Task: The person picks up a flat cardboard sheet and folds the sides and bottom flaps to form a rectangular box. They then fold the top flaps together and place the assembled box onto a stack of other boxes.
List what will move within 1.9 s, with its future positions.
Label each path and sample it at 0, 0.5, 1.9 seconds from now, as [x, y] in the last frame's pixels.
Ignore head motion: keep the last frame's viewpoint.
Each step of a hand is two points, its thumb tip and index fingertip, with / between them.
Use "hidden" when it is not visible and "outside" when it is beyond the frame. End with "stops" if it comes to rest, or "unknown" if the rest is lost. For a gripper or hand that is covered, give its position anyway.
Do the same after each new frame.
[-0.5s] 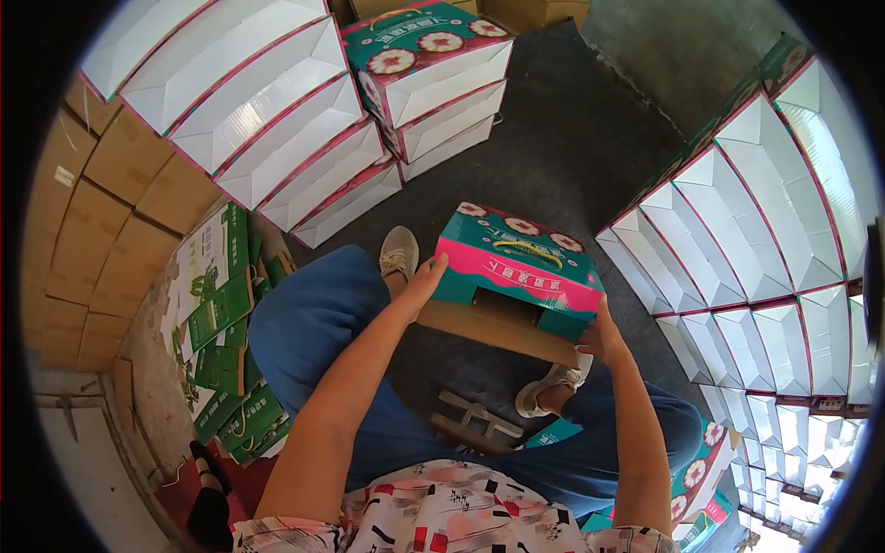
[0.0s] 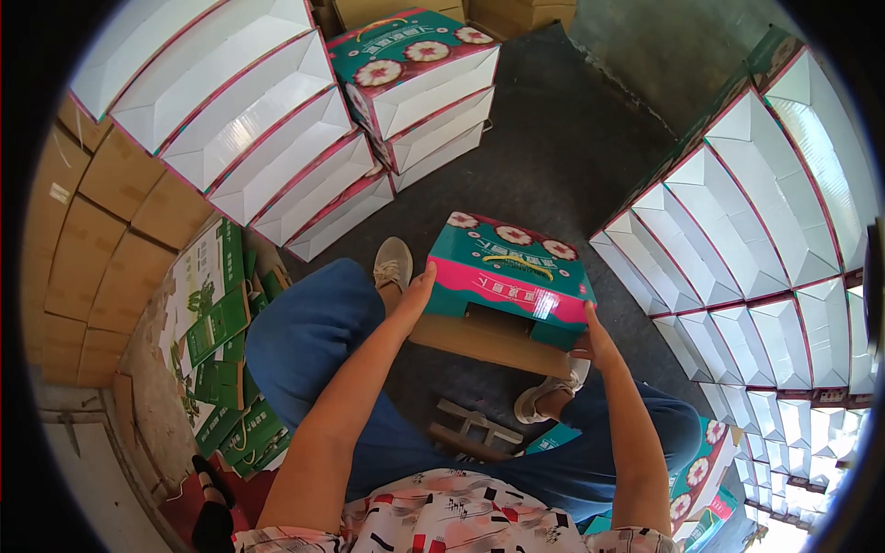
teal and pink printed cardboard box: [505, 286] [519, 270] [530, 197]
left hand: [429, 264]/[437, 276] [439, 257]/[450, 274] [467, 220]/[450, 217]
right hand: [592, 301]/[572, 316] [588, 281]/[585, 289] [572, 254]/[562, 265]

